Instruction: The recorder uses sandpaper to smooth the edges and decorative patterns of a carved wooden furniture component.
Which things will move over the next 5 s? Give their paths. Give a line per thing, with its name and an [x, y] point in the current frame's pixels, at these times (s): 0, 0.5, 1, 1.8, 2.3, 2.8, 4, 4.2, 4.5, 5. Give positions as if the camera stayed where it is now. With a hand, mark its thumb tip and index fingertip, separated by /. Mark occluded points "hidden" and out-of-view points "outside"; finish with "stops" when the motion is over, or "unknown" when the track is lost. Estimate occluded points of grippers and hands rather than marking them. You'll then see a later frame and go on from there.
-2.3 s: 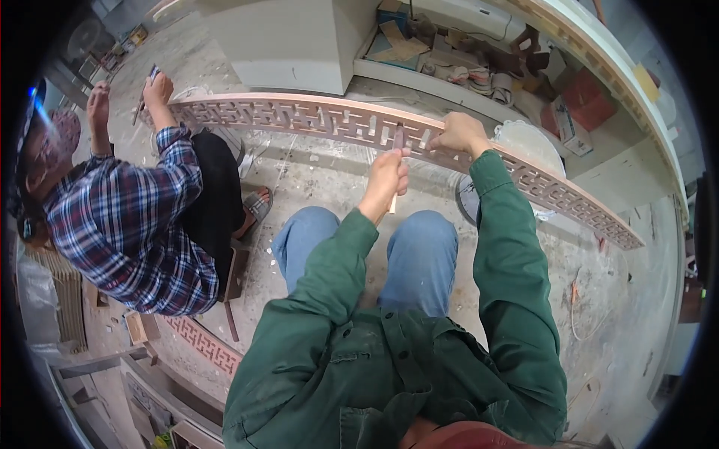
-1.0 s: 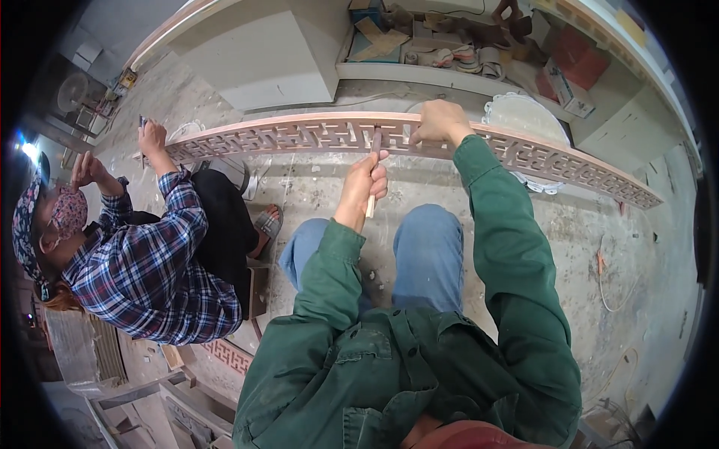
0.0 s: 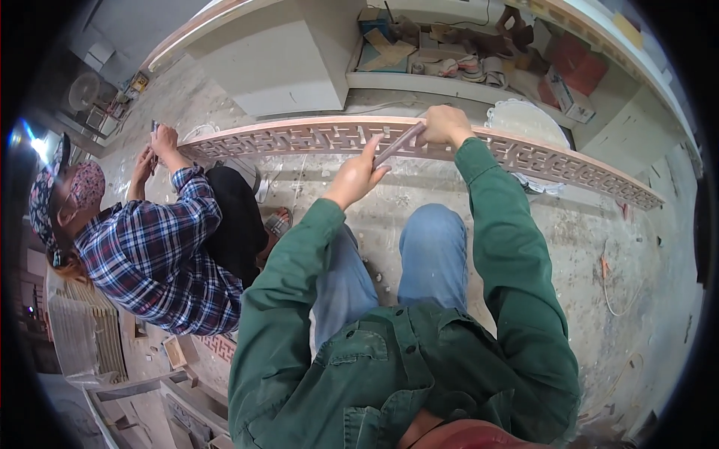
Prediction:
sandpaper-wrapped stick: [393, 147] [410, 143] [410, 140] [399, 166] [403, 161] [399, 163] [374, 152] [368, 140] [377, 143] [367, 145]
long carved wooden lattice panel: [371, 135] [370, 136] [370, 134] [371, 135] [374, 135] [374, 136] [351, 132] [350, 131] [351, 132] [331, 133]
left hand: [388, 172]/[380, 138] [410, 168]/[386, 134] [395, 164]/[393, 129] [380, 183]/[383, 148] [380, 175]/[386, 144] [378, 175]/[386, 144] [354, 171]/[354, 137] [352, 163]/[346, 128] [359, 161]/[355, 128] [355, 167]/[353, 143]

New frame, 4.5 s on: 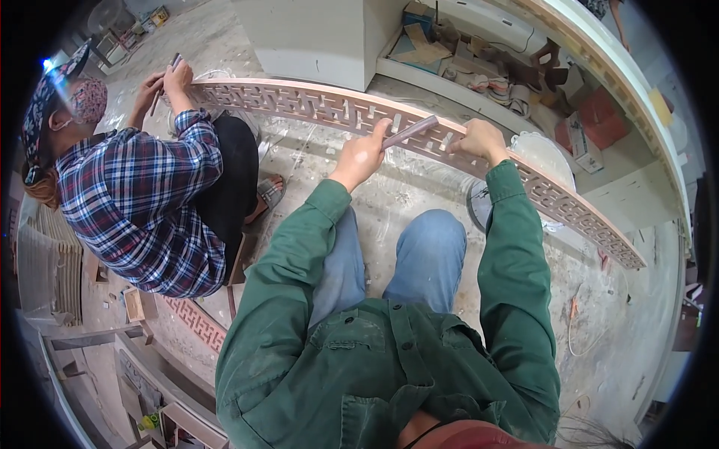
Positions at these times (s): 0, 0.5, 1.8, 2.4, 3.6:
sandpaper-wrapped stick: [404, 135] [394, 134] [369, 117] [338, 132] [369, 123]
long carved wooden lattice panel: [380, 117] [359, 111] [356, 111] [358, 112] [361, 109]
left hand: [380, 148]/[388, 114] [375, 153]/[380, 128] [370, 141]/[358, 109] [342, 149]/[341, 139] [363, 145]/[364, 119]

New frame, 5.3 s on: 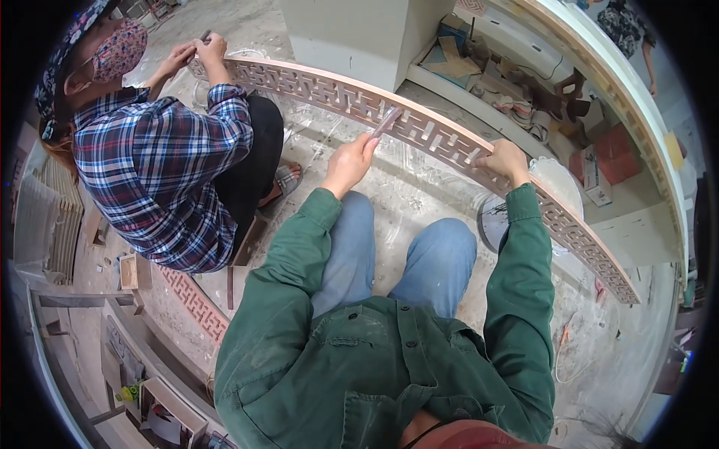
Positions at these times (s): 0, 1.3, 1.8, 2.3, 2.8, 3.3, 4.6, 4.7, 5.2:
sandpaper-wrapped stick: [380, 129] [380, 118] [379, 122] [380, 131] [381, 152] [379, 152] [380, 130] [371, 150] [378, 153]
left hand: [375, 142]/[372, 139] [354, 132]/[384, 117] [367, 137]/[385, 115] [377, 129]/[381, 127] [390, 128]/[395, 143] [392, 127]/[395, 143] [386, 114]/[391, 128] [385, 124]/[389, 138] [392, 126]/[395, 141]
right hand: [478, 166]/[487, 161] [477, 166]/[487, 161] [474, 165]/[484, 161] [437, 147]/[450, 140] [437, 152]/[453, 147] stops

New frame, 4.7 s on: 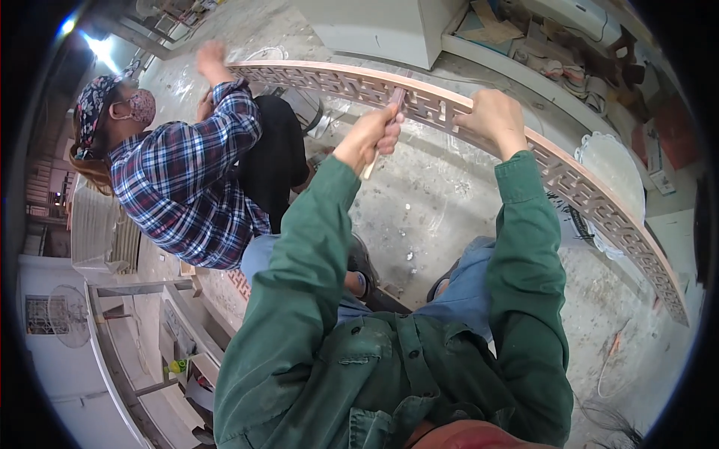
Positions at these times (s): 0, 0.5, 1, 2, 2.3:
sandpaper-wrapped stick: [383, 132] [391, 136] [409, 145] [409, 140] [401, 127]
left hand: [395, 102]/[401, 117] [404, 103]/[408, 120] [420, 118]/[424, 138] [420, 111]/[422, 130] [410, 109]/[414, 129]

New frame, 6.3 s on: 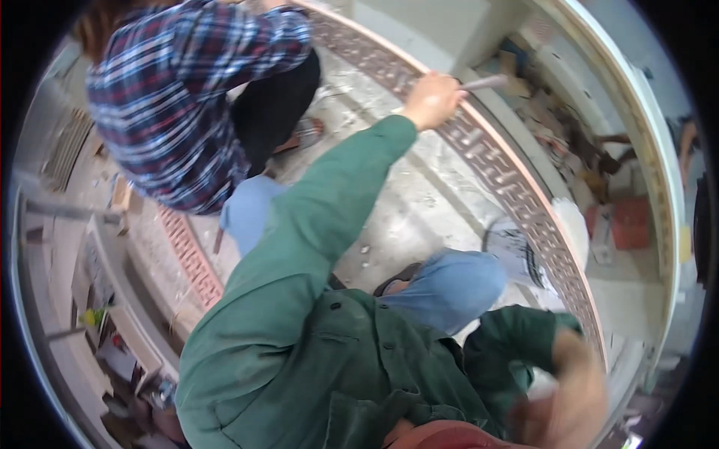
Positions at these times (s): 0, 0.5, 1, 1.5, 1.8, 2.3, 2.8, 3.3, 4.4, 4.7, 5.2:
sandpaper-wrapped stick: [472, 85] [475, 77] [468, 115] [474, 180] [468, 164] [464, 171] [464, 168] [464, 168] [453, 166] [464, 140] [461, 155]
long carved wooden lattice panel: [452, 117] [466, 122] [473, 122] [467, 127] [461, 118] [461, 122] [463, 122] [461, 118] [454, 119] [457, 120] [452, 117]
left hand: [464, 96]/[453, 97] [468, 87]/[472, 96] [474, 90]/[484, 106] [457, 102]/[459, 80] [452, 110]/[456, 88] [459, 122]/[456, 98] [457, 121]/[454, 96] [455, 115]/[454, 93] [449, 118]/[447, 95] [453, 117]/[452, 95] [447, 116]/[446, 92]
right hand: outside [467, 116]/[457, 106] [471, 133]/[464, 132] [471, 194]/[483, 171] [467, 171]/[475, 149] [467, 166]/[456, 158] [471, 150]/[456, 151] [472, 149]/[461, 151] [464, 144]/[450, 147] [471, 123]/[458, 126] [468, 140]/[454, 143]

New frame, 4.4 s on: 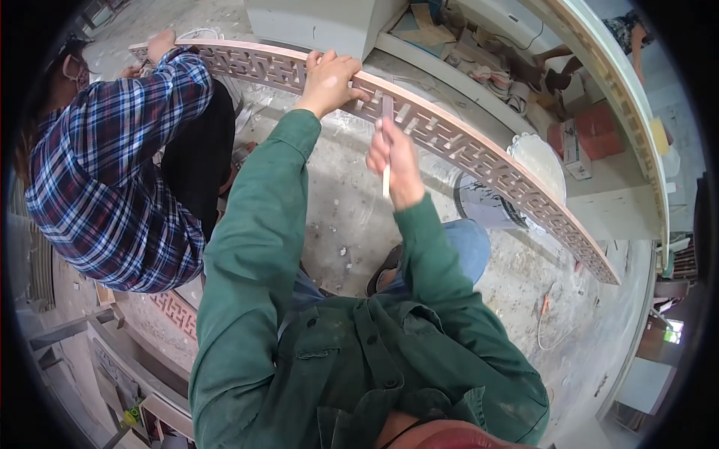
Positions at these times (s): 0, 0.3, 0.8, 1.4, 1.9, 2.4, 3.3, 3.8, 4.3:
sandpaper-wrapped stick: [386, 146] [388, 114] [390, 131] [393, 122] [369, 107] [360, 126] [366, 136] [383, 168] [464, 100]
long carved wooden lattice panel: [371, 97] [375, 96] [368, 95] [374, 93] [371, 93] [369, 94] [386, 105] [381, 105] [404, 111]
left hand: [366, 98]/[355, 75] [369, 96]/[360, 73] [362, 97]/[353, 72] [369, 96]/[360, 71] [359, 86]/[358, 70] [354, 92]/[354, 74] [356, 95]/[352, 76] [359, 101]/[352, 77] [355, 93]/[346, 58]
right hand: [389, 119]/[376, 127] [390, 95]/[377, 103] [393, 113]/[379, 122] [396, 103]/[385, 111] [369, 87]/[358, 96] [358, 104]/[349, 112] [365, 116]/[354, 128] [378, 166]/[371, 176] [461, 116]/[467, 122]

